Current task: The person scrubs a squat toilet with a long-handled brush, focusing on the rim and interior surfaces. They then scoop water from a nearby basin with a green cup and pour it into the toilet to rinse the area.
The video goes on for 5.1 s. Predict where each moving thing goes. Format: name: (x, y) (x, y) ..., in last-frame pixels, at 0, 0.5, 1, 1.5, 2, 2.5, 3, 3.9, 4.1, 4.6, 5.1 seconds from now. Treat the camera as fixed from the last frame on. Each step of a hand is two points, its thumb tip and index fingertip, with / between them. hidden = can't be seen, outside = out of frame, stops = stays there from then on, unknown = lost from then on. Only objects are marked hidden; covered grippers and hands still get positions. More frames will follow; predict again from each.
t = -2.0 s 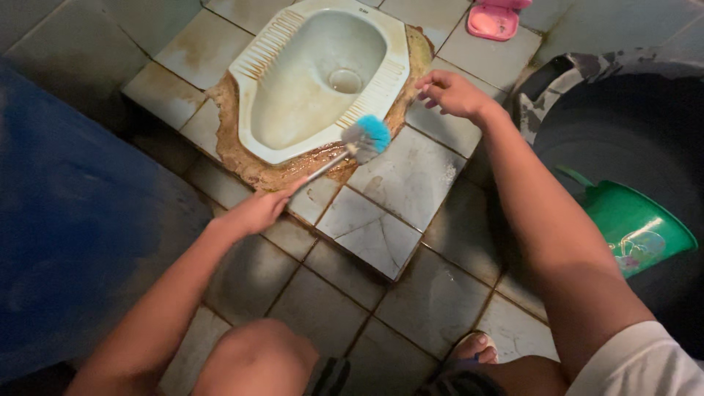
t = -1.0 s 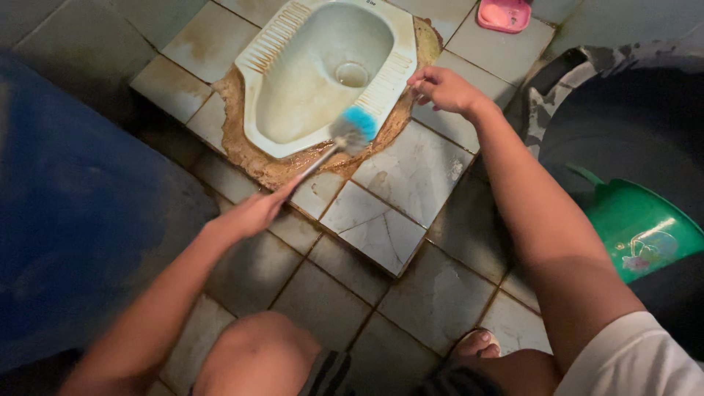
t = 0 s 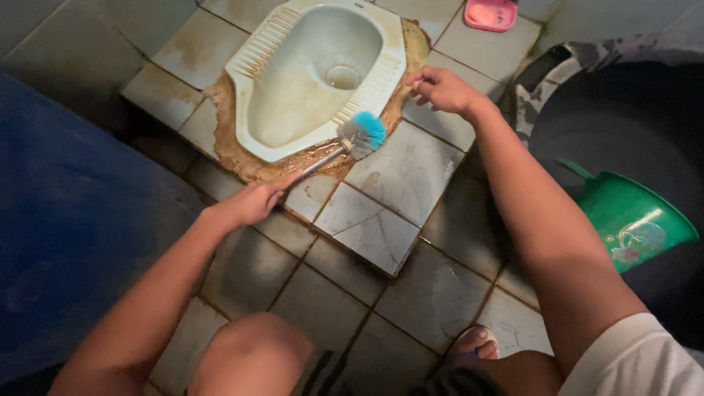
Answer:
long-handled toilet brush with blue and grey bristles: (324, 161) (237, 210) (314, 162) (252, 208) (334, 160) (248, 206) (323, 163) (327, 165) (314, 174) (311, 176) (295, 184)
left hand: (283, 194)/(303, 166) (198, 261)/(210, 224) (274, 200)/(293, 171) (212, 262)/(226, 228) (294, 193)/(314, 166) (210, 255)/(223, 221) (286, 198)/(303, 170) (286, 202)/(303, 175) (270, 214)/(288, 183) (271, 215)/(288, 186) (254, 225)/(268, 195)

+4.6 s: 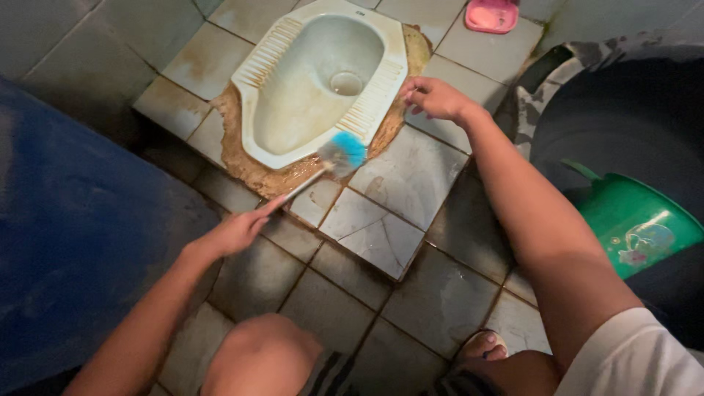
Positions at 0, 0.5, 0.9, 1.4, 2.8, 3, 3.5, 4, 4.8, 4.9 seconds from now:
long-handled toilet brush with blue and grey bristles: (305, 184) (290, 192) (277, 193) (314, 181) (294, 183) (311, 166) (258, 193) (320, 159) (297, 175) (318, 160)
left hand: (267, 224)/(283, 195) (251, 234)/(264, 205) (240, 237)/(252, 206) (276, 218)/(290, 190) (255, 224)/(267, 195) (277, 200)/(291, 174) (217, 241)/(230, 209) (277, 190)/(299, 163) (260, 211)/(277, 181) (280, 195)/(298, 168)

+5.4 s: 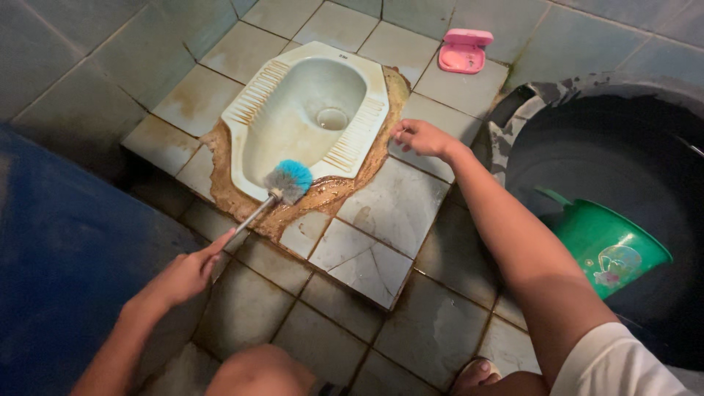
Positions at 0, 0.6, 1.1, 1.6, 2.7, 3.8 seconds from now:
long-handled toilet brush with blue and grey bristles: (255, 213) (291, 165) (260, 178) (269, 170) (250, 195) (245, 195)
left hand: (217, 261)/(232, 225) (269, 193)/(278, 168) (239, 200)/(252, 179) (251, 188)/(266, 167) (225, 225)/(236, 200) (213, 228)/(228, 200)
right hand: (398, 135)/(393, 135) (398, 135)/(392, 136) (390, 137)/(384, 137) (393, 140)/(387, 141) (386, 141)/(379, 141) (386, 142)/(379, 142)

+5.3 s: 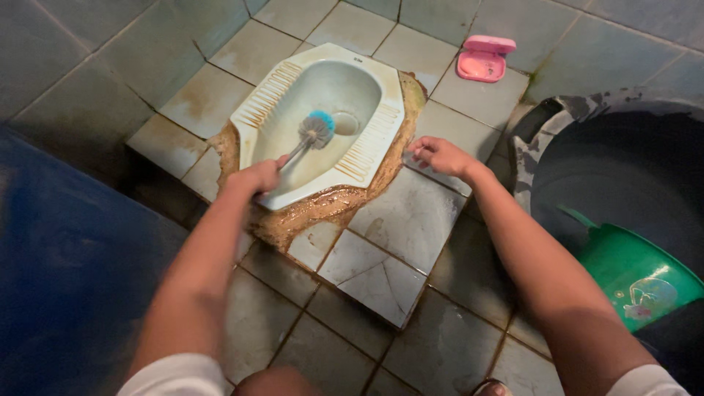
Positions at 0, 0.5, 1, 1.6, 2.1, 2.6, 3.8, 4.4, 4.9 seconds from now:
long-handled toilet brush with blue and grey bristles: (294, 154) (261, 173) (285, 132) (286, 165) (302, 170) (313, 150) (326, 140) (283, 178) (329, 150)
left hand: (270, 181)/(287, 159) (229, 206)/(248, 176) (260, 159)/(279, 133) (256, 188)/(278, 166) (285, 190)/(291, 173) (299, 165)/(308, 159) (311, 157)/(322, 140) (261, 199)/(274, 179) (317, 168)/(329, 148)
right hand: (417, 153)/(410, 153) (406, 150)/(400, 151) (414, 151)/(407, 151) (403, 149)/(396, 148) (409, 148)/(402, 148) (409, 148)/(403, 148) (413, 145)/(406, 145) stops

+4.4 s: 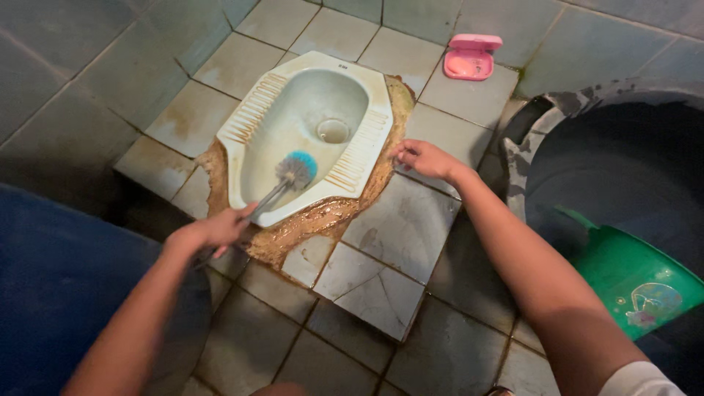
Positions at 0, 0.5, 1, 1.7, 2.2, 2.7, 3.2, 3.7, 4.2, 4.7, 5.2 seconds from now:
long-handled toilet brush with blue and grey bristles: (268, 200) (313, 166) (272, 195) (256, 189) (282, 159) (245, 205) (275, 149) (243, 211) (245, 156) (245, 213) (316, 172)
left hand: (247, 224)/(259, 201) (302, 186)/(313, 164) (247, 222)/(264, 196) (234, 214)/(247, 191) (264, 180)/(276, 162) (218, 243)/(230, 215) (258, 176)/(270, 154) (215, 254)/(225, 223) (225, 184)/(233, 162) (221, 238)/(232, 218) (307, 191)/(316, 172)

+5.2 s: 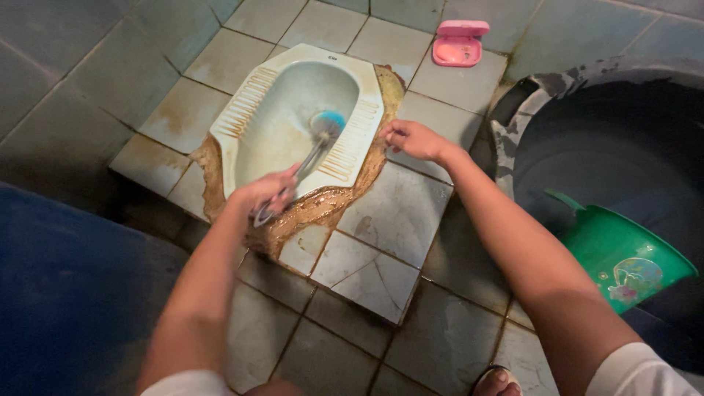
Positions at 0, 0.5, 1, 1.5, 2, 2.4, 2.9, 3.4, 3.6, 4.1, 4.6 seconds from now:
long-handled toilet brush with blue and grey bristles: (305, 164) (292, 215) (348, 145) (332, 207) (353, 159) (335, 213) (360, 149) (335, 211) (365, 156) (339, 212) (362, 148)
left hand: (297, 183)/(305, 164) (263, 267)/(271, 233) (322, 179)/(335, 151) (294, 249)/(318, 215) (322, 196)/(338, 167) (299, 253)/(321, 220) (325, 190)/(344, 158) (296, 251)/(316, 219) (337, 186)/(351, 162) (306, 255)/(324, 224) (328, 180)/(342, 156)
right hand: (388, 138)/(382, 138) (390, 138)/(384, 138) (405, 128)/(399, 126) (422, 106)/(412, 102) (430, 103)/(417, 98) (425, 104)/(412, 100) (431, 101)/(418, 98) (429, 101)/(416, 99) (430, 102)/(417, 100) (431, 104)/(418, 102) (427, 107)/(414, 105)

